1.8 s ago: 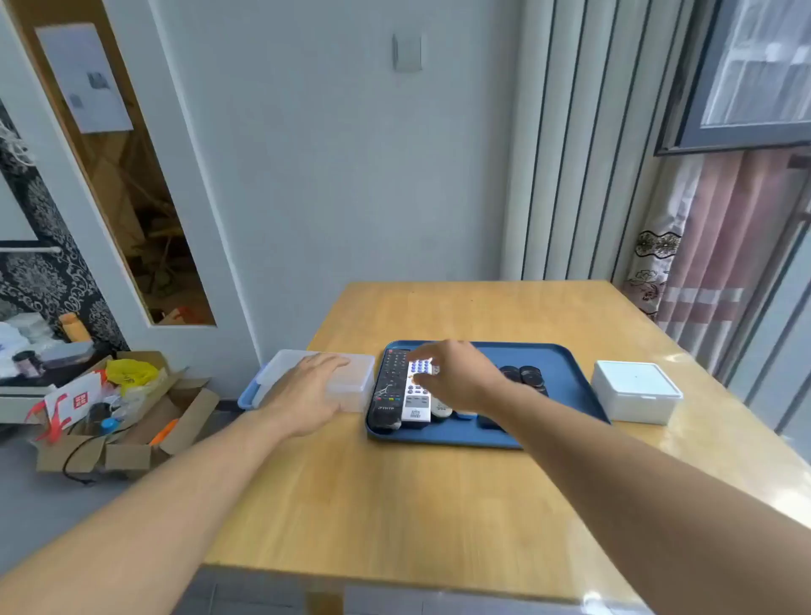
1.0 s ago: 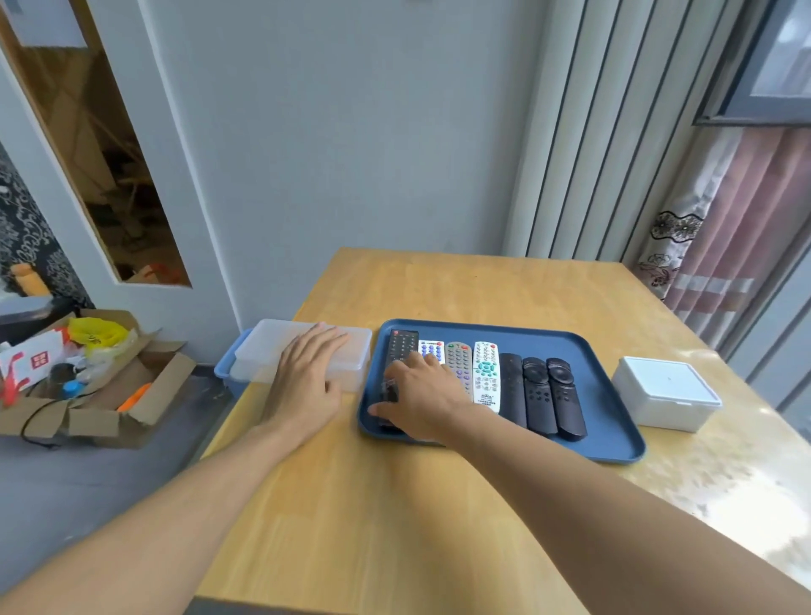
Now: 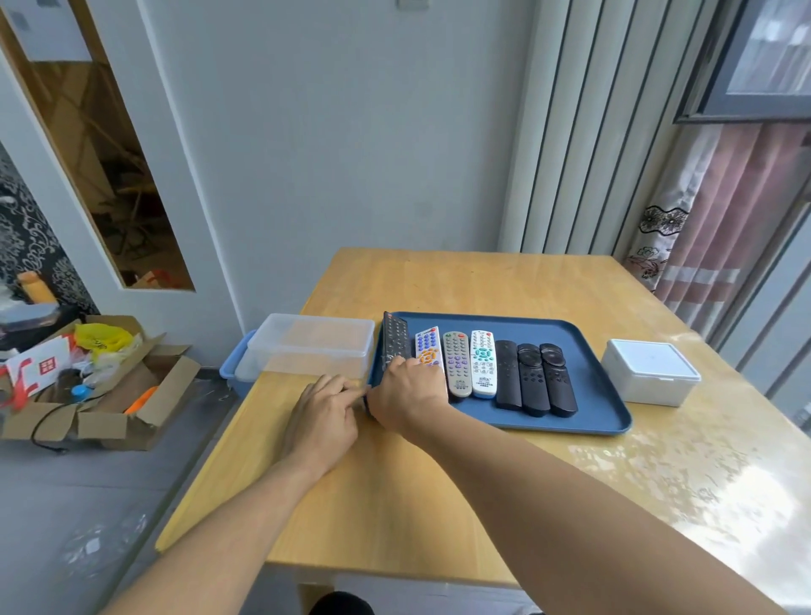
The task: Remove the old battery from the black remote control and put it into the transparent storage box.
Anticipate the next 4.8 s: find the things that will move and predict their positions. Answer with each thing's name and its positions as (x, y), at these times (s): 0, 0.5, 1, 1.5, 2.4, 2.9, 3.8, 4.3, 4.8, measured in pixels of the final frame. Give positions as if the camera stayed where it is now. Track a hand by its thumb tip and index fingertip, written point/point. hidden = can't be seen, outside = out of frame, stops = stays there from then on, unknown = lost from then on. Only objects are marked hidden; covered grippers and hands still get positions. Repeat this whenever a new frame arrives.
black remote control in plastic wrap: (393, 353) (389, 343) (441, 322) (464, 320) (470, 328) (442, 321) (469, 330) (471, 342) (465, 339)
black battery cover: hidden hidden (458, 349) (456, 357) (460, 364) (470, 397) (479, 454) stops
old purple battery: hidden hidden hidden hidden hidden (434, 355) (458, 371) stops
old purple battery: hidden hidden hidden hidden hidden (441, 354) (465, 371) stops
left hand: (337, 413)/(369, 388) (339, 402)/(358, 387) (443, 325)/(460, 338) (446, 330)/(465, 328) (453, 335)/(471, 326) (422, 322)/(443, 332) (449, 335)/(472, 335) (454, 344)/(478, 338) (455, 342)/(475, 335)
right hand: (377, 379)/(404, 360) (379, 357)/(400, 370) (480, 345)/(458, 362) (465, 363)/(465, 338) (466, 370)/(468, 342) (469, 378)/(484, 374) (464, 387)/(466, 358) (471, 384)/(465, 380) (469, 379)/(465, 380)

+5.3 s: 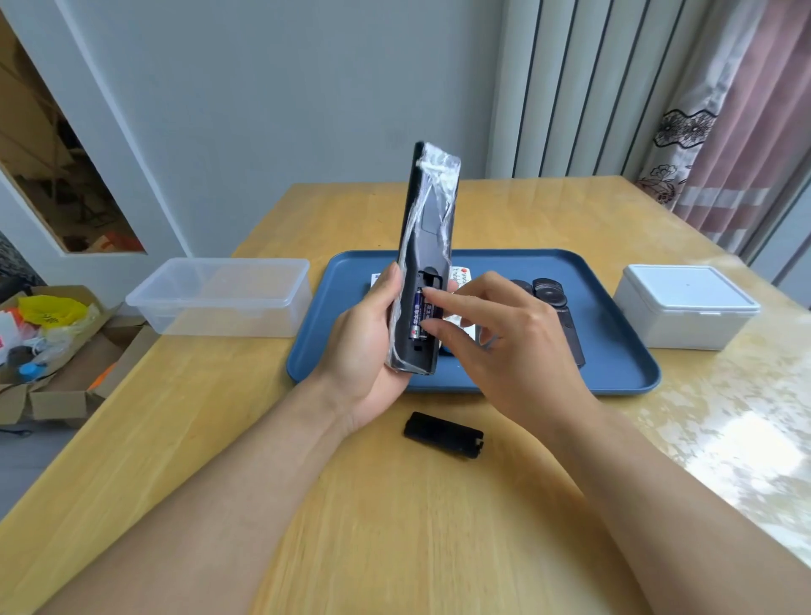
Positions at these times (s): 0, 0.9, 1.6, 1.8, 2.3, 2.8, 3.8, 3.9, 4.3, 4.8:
black remote control in plastic wrap: (426, 259) (419, 256) (397, 264) (410, 254) (416, 259) (422, 259) (415, 242) (382, 260) (339, 308) (340, 325)
old purple battery: (417, 313) (414, 310) (403, 302) (418, 310) hidden hidden hidden hidden hidden hidden
old purple battery: (427, 312) (424, 306) (411, 301) (412, 305) (416, 315) (418, 321) (442, 305) (459, 304) (457, 341) hidden
left hand: (393, 268)/(436, 273) (390, 267)/(442, 272) (378, 271)/(423, 279) (404, 270)/(423, 258) (397, 270)/(432, 271) (402, 275)/(433, 262) (401, 264)/(416, 246) (374, 264)/(395, 259) (334, 326)/(357, 301) (330, 335)/(327, 299)
right hand: (437, 317)/(430, 290) (429, 325)/(424, 312) (423, 318)/(408, 318) (420, 323)/(412, 299) (460, 317)/(438, 304) (437, 299)/(428, 295) (449, 286)/(456, 300) (464, 285)/(461, 288) (432, 325)/(428, 317) (402, 297)/(375, 284)

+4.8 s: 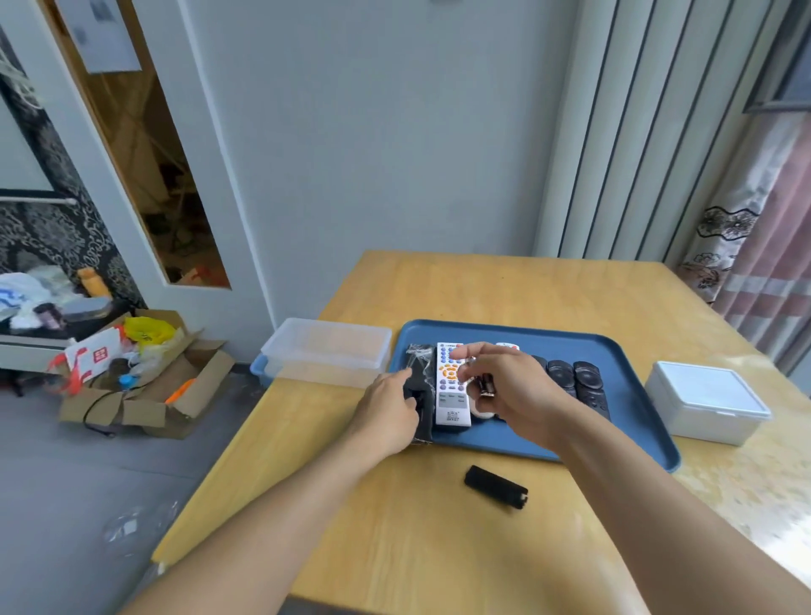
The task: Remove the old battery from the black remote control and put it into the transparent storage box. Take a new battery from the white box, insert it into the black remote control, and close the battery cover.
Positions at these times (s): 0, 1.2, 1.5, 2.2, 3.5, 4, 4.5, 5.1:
white battery box with hinged lid: (706, 402) (706, 402) (706, 402) (706, 402) (706, 402) (684, 399) (693, 404) (700, 402)
left hand: (410, 394)/(406, 364) (302, 349)/(253, 333) (301, 350)/(279, 339) (302, 350)/(273, 336) (477, 333)/(429, 279) (703, 442)/(652, 344) (700, 445)/(644, 338) (724, 437)/(659, 328)
right hand: (471, 375)/(452, 363) (343, 342)/(343, 323) (363, 280)/(365, 269) (356, 359)/(349, 359) (687, 319)/(620, 327) (734, 415)/(696, 384) (749, 398)/(704, 382) (725, 362)/(698, 351)

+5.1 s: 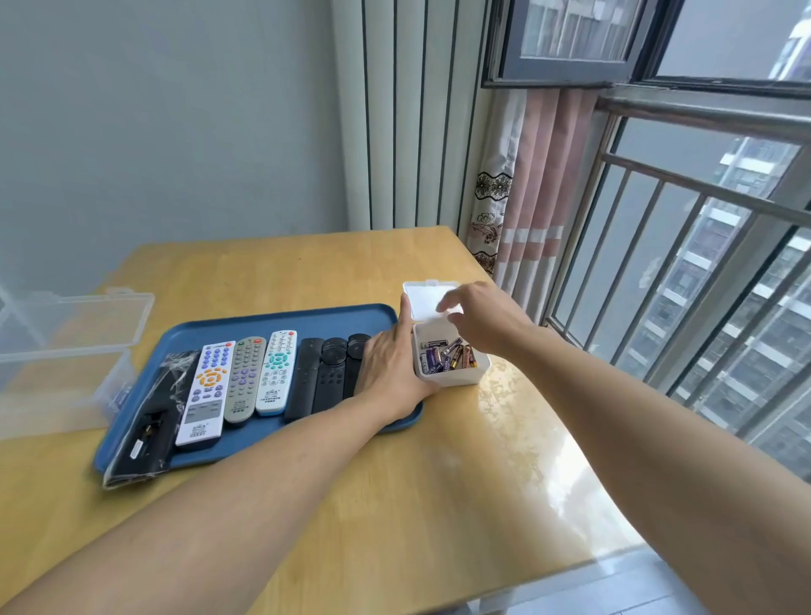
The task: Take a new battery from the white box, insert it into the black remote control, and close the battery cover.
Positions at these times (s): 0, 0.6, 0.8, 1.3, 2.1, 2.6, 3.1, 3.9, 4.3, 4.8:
black remote control in plastic wrap: (155, 416) (155, 416) (155, 416) (155, 416) (158, 421) (167, 403) (189, 318) (216, 339) (207, 338) (197, 336)
new purple battery: hidden hidden hidden hidden (286, 349) (231, 359) (252, 334) (216, 375) (208, 374) (201, 372)
left hand: (454, 377)/(400, 291) (462, 379)/(415, 295) (451, 380)/(409, 292) (444, 384)/(409, 295) (178, 393)/(146, 389) (178, 409)/(148, 424) (185, 323)/(199, 326) (188, 339)/(237, 338) (172, 333)/(214, 323) (174, 339)/(216, 326)
right hand: (455, 311)/(439, 305) (458, 348)/(444, 363) (454, 347)/(444, 361) (440, 356)/(441, 370) (282, 342)/(269, 337) (225, 354)/(207, 360) (253, 333)/(254, 318) (223, 382)/(228, 374) (228, 392)/(220, 377) (210, 385)/(212, 367)

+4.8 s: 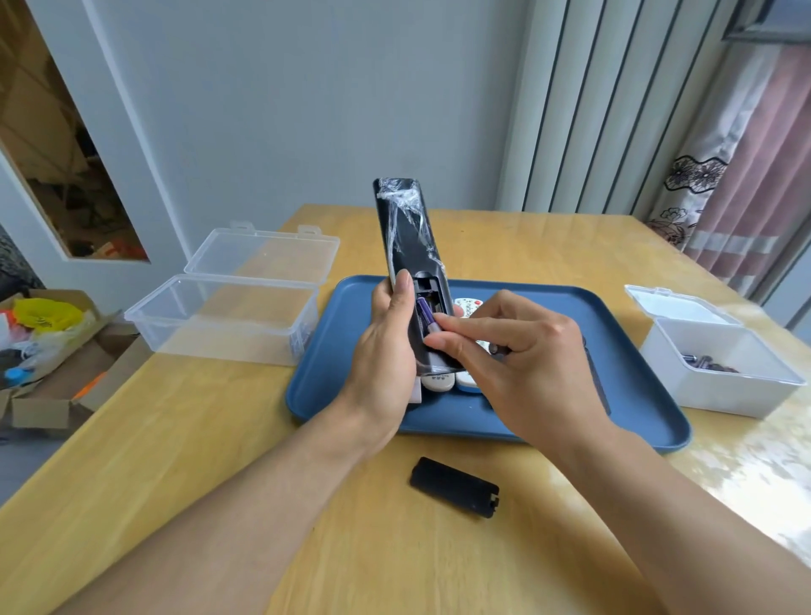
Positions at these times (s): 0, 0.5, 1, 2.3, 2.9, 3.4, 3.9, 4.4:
black remote control in plastic wrap: (417, 275) (444, 272) (389, 264) (447, 295) (418, 298) (375, 267) (420, 272) (445, 292)
black battery cover: (454, 487) (454, 487) (454, 487) (454, 487) (454, 487) (451, 487) (475, 329) (461, 322)
new purple battery: (428, 317) (438, 328) (398, 308) (435, 338) (416, 340) (392, 298) (408, 322) (431, 335)
new purple battery: hidden hidden (486, 331) (451, 336) (425, 340) (401, 296) (419, 321) hidden
left hand: (412, 266)/(427, 270) (434, 273)/(443, 268) (400, 286)/(408, 273) (429, 304)/(458, 286) (413, 292)/(430, 291) (406, 308)/(395, 265) (415, 275)/(424, 248) (424, 288)/(447, 274)
right hand: (438, 336)/(440, 313) (432, 357)/(486, 336) (480, 334)/(465, 317) (452, 324)/(457, 311) (441, 342)/(421, 320) (445, 522)/(471, 467) (463, 338)/(475, 341) (453, 327)/(466, 282)

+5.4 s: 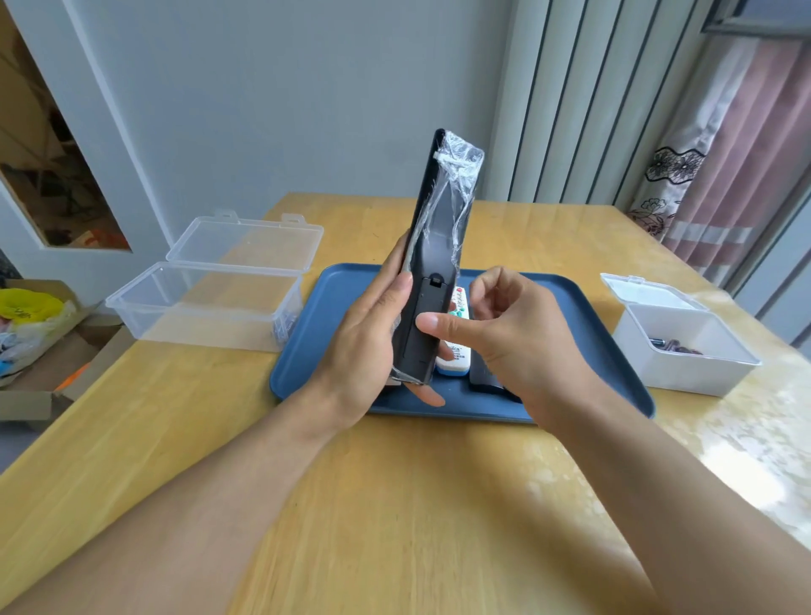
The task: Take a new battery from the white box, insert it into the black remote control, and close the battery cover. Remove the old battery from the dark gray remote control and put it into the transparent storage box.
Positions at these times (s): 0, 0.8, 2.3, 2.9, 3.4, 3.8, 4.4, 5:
black remote control in plastic wrap: (436, 257) (315, 276) (241, 339) stops
dark gray remote with white button face: (363, 356) (363, 356) (363, 356) (340, 332) (387, 278) (368, 243) (346, 249) (347, 227)
left hand: (413, 271)/(425, 225) (371, 266)/(383, 272) (300, 250)/(325, 247) (331, 264)/(355, 277) (323, 244)/(340, 257) (364, 258)/(383, 253) (365, 255)/(364, 242) (390, 268)/(361, 238)
right hand: (423, 317)/(480, 309) (395, 354)/(382, 308) (338, 362)/(371, 350) (323, 368)/(381, 352) (420, 288)/(451, 304) (407, 276)/(406, 316) (400, 282)/(410, 311) (417, 287)/(425, 299)

